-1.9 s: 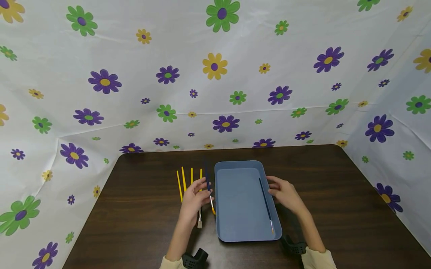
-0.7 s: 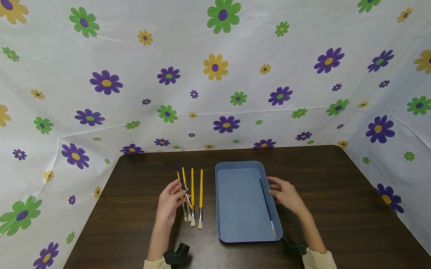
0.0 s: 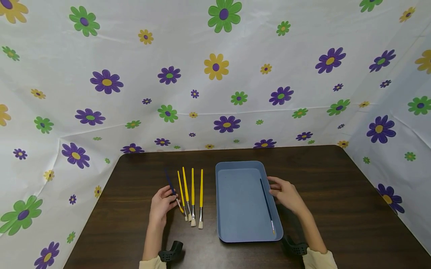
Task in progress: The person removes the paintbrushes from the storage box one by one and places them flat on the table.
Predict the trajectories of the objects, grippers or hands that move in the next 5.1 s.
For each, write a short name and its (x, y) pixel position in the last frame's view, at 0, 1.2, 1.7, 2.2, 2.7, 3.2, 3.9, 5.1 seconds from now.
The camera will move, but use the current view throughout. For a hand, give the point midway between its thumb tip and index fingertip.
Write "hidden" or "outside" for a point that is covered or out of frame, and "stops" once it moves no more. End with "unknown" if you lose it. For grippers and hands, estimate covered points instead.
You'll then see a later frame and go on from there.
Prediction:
left hand: (174, 192) (175, 195) (174, 196) (175, 194) (175, 193) (177, 191) (183, 191) (200, 189)

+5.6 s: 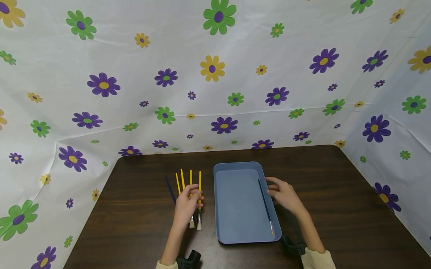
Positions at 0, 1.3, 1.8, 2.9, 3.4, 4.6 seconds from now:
left hand: (201, 190) (213, 192) (217, 193) (229, 197) (236, 200) (256, 209)

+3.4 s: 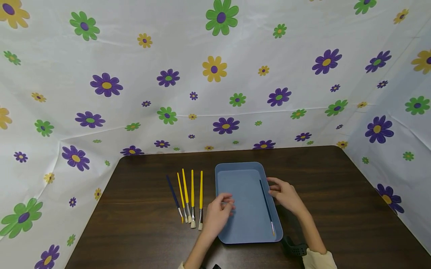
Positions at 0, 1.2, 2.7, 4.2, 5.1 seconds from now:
left hand: (237, 201) (257, 210) (272, 208) (273, 208) (276, 209)

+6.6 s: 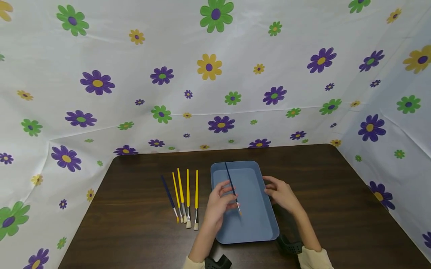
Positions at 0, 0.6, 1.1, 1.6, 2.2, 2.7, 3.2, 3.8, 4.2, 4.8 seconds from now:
thin dark blue paintbrush: (233, 189) (217, 189) (204, 189) (180, 191) (167, 191) (163, 194) (166, 198) (167, 200) (167, 200) hidden
left hand: (236, 190) (219, 188) (205, 188) (180, 189) (168, 192) (165, 198) (167, 201) stops

